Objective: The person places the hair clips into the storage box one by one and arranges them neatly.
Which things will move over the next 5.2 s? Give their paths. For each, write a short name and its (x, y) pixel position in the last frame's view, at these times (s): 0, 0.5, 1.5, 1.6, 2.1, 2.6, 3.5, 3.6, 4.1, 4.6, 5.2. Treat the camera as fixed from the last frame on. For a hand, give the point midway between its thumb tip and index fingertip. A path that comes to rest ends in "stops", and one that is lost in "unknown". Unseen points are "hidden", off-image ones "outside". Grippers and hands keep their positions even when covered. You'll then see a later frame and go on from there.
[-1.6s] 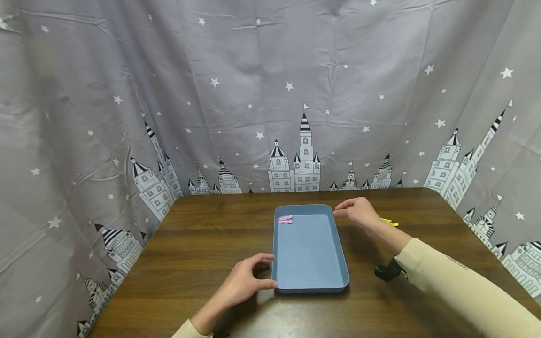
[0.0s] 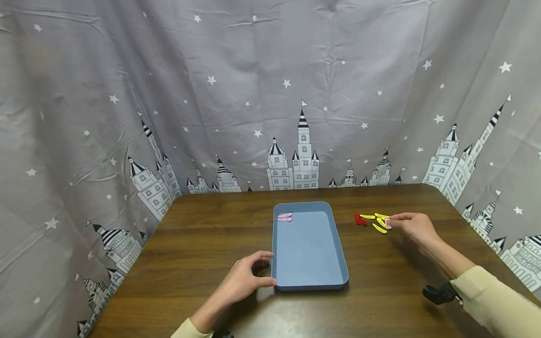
pink hair clip: (388, 224) (388, 224) (388, 224) (388, 224) (387, 224) (386, 225) (383, 219) (382, 218) (368, 212) (354, 208) (337, 207)
right hand: (376, 222) (381, 226) (377, 229) (378, 229) (380, 229) (382, 229) (377, 223) (375, 221) (362, 215) (348, 210) (330, 208)

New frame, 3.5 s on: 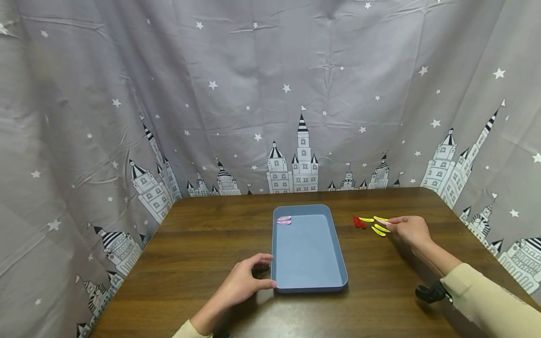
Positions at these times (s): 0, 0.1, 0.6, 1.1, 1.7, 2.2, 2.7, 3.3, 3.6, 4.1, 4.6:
pink hair clip: (382, 222) (381, 220) (367, 214) (353, 210) (336, 209) (319, 209) (306, 212) (295, 216) (290, 218) (286, 224) (284, 227)
right hand: (376, 225) (374, 224) (361, 217) (348, 213) (329, 210) (315, 210) (301, 214) (290, 216) (285, 220) (281, 225) (279, 228)

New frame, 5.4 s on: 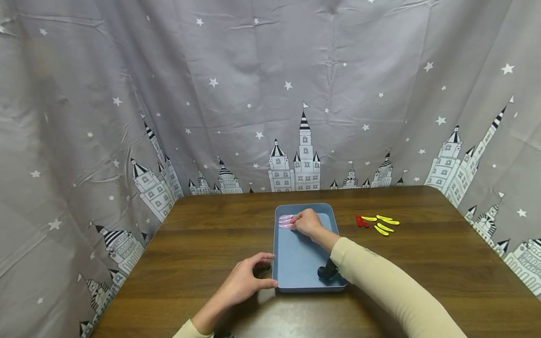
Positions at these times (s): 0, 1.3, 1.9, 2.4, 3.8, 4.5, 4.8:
right hand: (281, 226) (305, 213) (325, 216) (344, 219) (377, 231) (376, 235) (375, 237)

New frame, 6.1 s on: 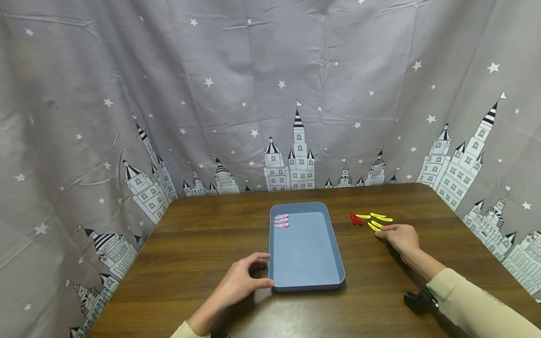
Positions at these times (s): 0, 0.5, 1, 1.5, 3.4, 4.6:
yellow hair clip: (374, 227) (373, 227) (373, 229) (368, 224) (322, 207) (291, 215)
right hand: (367, 233) (368, 233) (369, 233) (364, 228) (318, 208) (288, 215)

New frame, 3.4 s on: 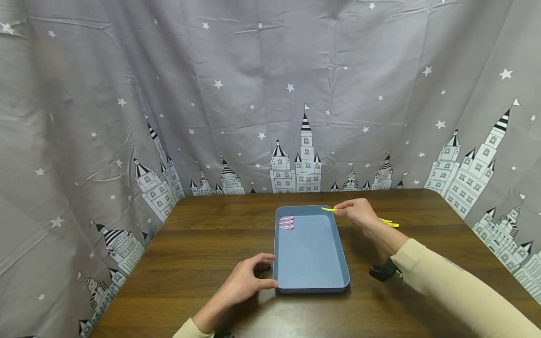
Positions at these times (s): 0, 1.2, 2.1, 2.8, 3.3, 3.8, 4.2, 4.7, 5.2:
yellow hair clip: (328, 209) (297, 217) (288, 229) stops
right hand: (324, 211) (294, 217) (283, 230) (283, 233) (282, 233) (282, 233) (283, 232) (287, 226) (298, 220)

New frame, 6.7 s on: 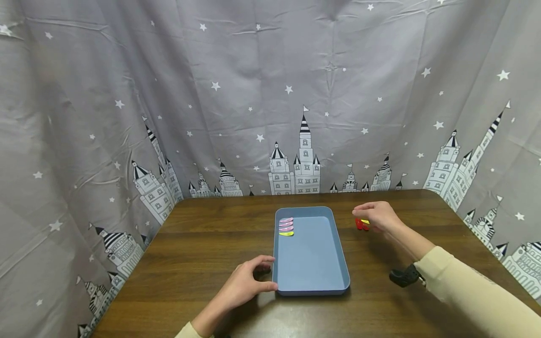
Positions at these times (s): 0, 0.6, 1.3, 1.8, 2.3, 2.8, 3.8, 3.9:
right hand: (343, 211) (361, 213) (371, 223) (371, 227) (367, 230) (368, 232) (376, 234) (376, 234)

